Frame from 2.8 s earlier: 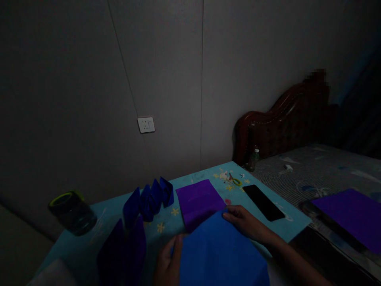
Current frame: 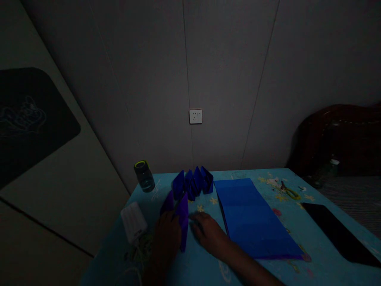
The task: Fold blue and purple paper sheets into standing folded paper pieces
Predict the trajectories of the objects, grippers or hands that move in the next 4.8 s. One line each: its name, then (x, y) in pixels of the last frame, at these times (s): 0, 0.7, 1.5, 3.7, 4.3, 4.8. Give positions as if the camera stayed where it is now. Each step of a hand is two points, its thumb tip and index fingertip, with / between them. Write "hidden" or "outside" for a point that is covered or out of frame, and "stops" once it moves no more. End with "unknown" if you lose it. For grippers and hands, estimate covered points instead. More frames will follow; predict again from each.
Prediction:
purple folded paper: (182, 219) (207, 228) (223, 229) hidden hidden (254, 225)
left hand: (175, 222)/(180, 217) (210, 224)/(207, 221) (218, 237)/(220, 232) unknown
right hand: (194, 226)/(188, 220) (216, 229)/(208, 219) (234, 228)/(229, 222) (266, 216)/(262, 220) unknown

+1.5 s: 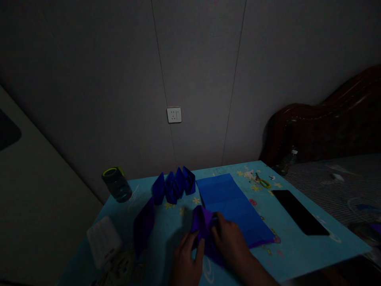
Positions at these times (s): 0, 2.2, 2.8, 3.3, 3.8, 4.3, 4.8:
purple folded paper: (204, 229) hidden hidden (234, 219) (230, 212) (227, 213) (231, 211)
right hand: (215, 226)/(211, 220) (242, 209)/(240, 213) unknown

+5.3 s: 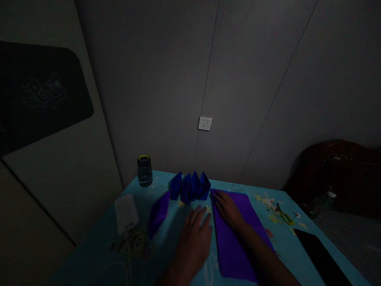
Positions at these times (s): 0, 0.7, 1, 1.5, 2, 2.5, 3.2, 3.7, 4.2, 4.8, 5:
purple folded paper: (158, 214) (173, 223) (197, 238) (206, 238) (200, 242) (201, 239) (202, 235) (204, 234) (205, 231) stops
left hand: (206, 227)/(208, 213) (164, 220)/(167, 215) (191, 237)/(190, 227) (195, 236)/(199, 231) (190, 239)/(194, 234) (186, 240)/(193, 226) (196, 234)/(193, 222) (198, 231)/(197, 226) (197, 228)/(198, 227) (196, 235)/(200, 223) (194, 235)/(201, 223)
right hand: (215, 204)/(212, 197) (186, 231)/(182, 223) (197, 236)/(197, 220) (207, 233)/(207, 226) (207, 241)/(203, 234) (199, 244)/(205, 235) (208, 245)/(206, 240) (210, 245)/(208, 238) (209, 245)/(207, 236) (208, 243)/(207, 228) (209, 243)/(208, 224)

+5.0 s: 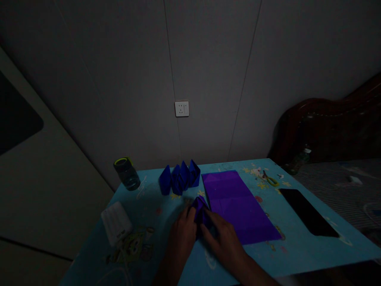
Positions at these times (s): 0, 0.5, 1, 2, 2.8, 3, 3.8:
purple folded paper: (200, 214) (201, 225) (201, 221) (203, 222) (208, 231) (206, 229) (208, 226)
left hand: (190, 222)/(196, 209) (195, 222)/(197, 211) (188, 218)/(196, 211) (194, 217)/(199, 212) (197, 219)/(204, 214) (195, 217)/(201, 211) (196, 222)/(204, 212)
right hand: (203, 226)/(200, 210) (207, 229)/(203, 204) (209, 224)/(205, 205) (209, 223)/(207, 205) (206, 214)/(205, 209) (208, 214)/(204, 216) (213, 216)/(206, 205)

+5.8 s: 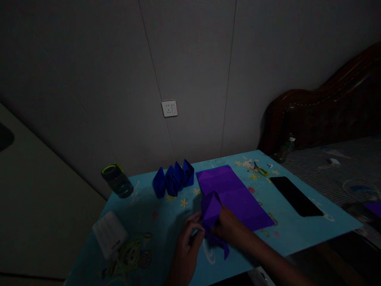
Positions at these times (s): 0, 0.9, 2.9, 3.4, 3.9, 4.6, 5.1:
purple folded paper: (213, 218) (213, 224) hidden (215, 211) (249, 227) (240, 202) (232, 198)
left hand: (201, 229)/(203, 233) (187, 225)/(189, 220) unknown
right hand: (212, 225)/(203, 216) (225, 198)/(221, 195) unknown

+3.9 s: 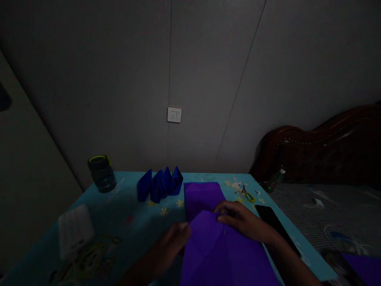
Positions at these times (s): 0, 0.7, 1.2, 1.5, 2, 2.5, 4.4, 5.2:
purple folded paper: (223, 253) (220, 224) (214, 217) (209, 214) (203, 217) stops
dark blue folded paper: (177, 180) (177, 180) (177, 180) (177, 180) (175, 180) (176, 206) (179, 207) (172, 210)
right hand: (219, 217)/(215, 216) (228, 184)/(230, 188) (217, 208)/(214, 195) (215, 237)/(212, 216) (183, 179)/(183, 174) (192, 204)/(187, 202) unknown

